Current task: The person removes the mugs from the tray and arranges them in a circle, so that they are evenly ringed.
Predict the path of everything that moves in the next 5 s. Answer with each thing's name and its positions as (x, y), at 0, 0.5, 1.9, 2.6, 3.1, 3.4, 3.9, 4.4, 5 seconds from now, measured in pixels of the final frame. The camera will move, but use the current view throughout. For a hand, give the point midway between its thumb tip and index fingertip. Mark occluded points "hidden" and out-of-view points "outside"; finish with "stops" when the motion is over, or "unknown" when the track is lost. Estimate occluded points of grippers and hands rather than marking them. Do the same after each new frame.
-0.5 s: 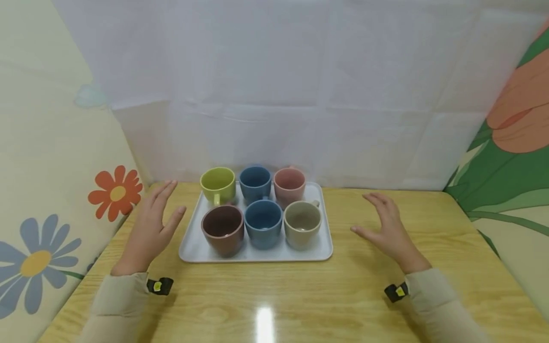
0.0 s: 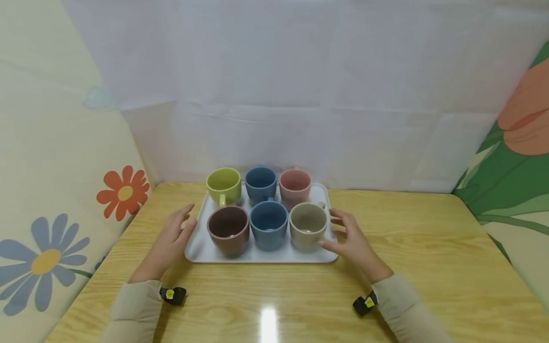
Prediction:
beige mug: (308, 226) (309, 226) (309, 226) (311, 225) (322, 218) (328, 213) (344, 205) (364, 197) (395, 190)
left hand: (179, 212) (184, 220) (177, 225) stops
right hand: (306, 224) (293, 227) (294, 227) (295, 227) (305, 221) (313, 217) (329, 207) (348, 199) (381, 191)

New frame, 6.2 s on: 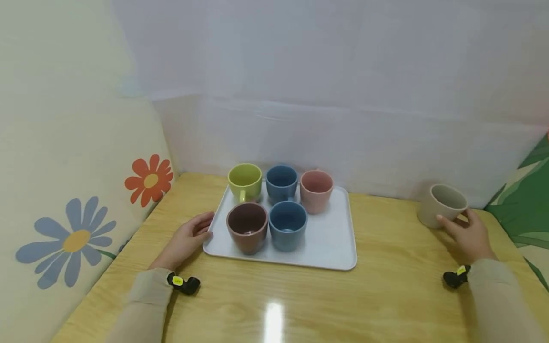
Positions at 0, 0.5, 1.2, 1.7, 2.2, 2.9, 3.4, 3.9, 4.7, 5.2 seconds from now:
blue mug: (287, 225) (287, 225) (287, 225) (287, 225) (287, 225) (287, 225) (287, 225) (288, 225) (291, 228) (298, 228)
right hand: (423, 206) (425, 208) (390, 212) (335, 214) (300, 217) (278, 221) (275, 222) (275, 222) (277, 226) (285, 223)

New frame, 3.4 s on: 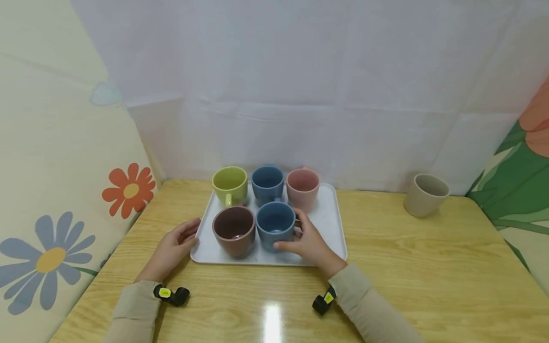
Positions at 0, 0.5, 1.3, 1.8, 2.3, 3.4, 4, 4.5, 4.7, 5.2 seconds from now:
blue mug: (275, 226) (276, 226) (279, 229) (287, 228) (301, 219) (352, 195) (373, 195) (384, 198) (388, 199) (390, 201)
right hand: (263, 224) (263, 224) (266, 228) (274, 224) (287, 215) (337, 194) (357, 195) (368, 196) (371, 196) (375, 197)

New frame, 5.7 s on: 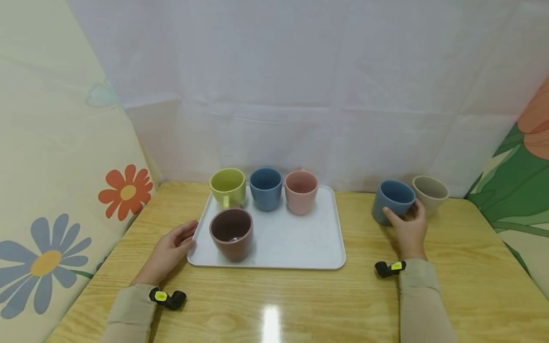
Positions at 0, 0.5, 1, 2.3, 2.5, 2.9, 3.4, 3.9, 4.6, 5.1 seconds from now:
pink mug: (301, 191) (301, 191) (301, 191) (301, 191) (301, 191) (301, 191) (301, 192) (301, 192) (305, 200) (316, 203)
right hand: (379, 200) (381, 201) (384, 201) (325, 190) (310, 194) (296, 192) (287, 189) (287, 189) (290, 196) (300, 199)

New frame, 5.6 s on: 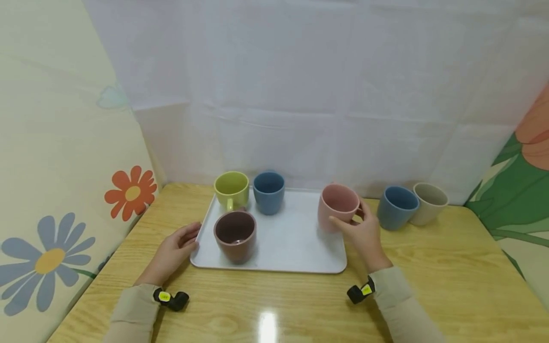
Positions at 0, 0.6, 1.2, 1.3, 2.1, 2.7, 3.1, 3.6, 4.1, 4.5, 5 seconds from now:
pink mug: (338, 209) (360, 215) (371, 221) (372, 221) (383, 223) stops
right hand: (321, 204) (345, 212) (355, 218) (356, 218) (366, 222) (368, 224) (377, 220) (381, 215) (314, 227) (261, 230) (232, 233)

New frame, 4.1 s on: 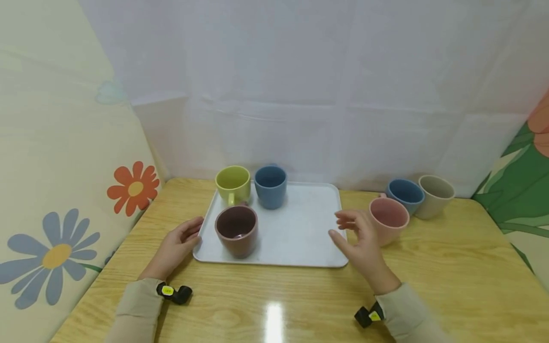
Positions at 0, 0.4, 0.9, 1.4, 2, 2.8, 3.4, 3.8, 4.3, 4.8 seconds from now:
brown mug: (237, 231) (237, 231) (237, 231) (238, 230) (242, 232) (285, 223) (343, 211) (396, 204) (446, 206) (464, 217)
right hand: (315, 222) (262, 225) (233, 228) (225, 230) (228, 233) (268, 224) (325, 214) (377, 209) (426, 209) (443, 216)

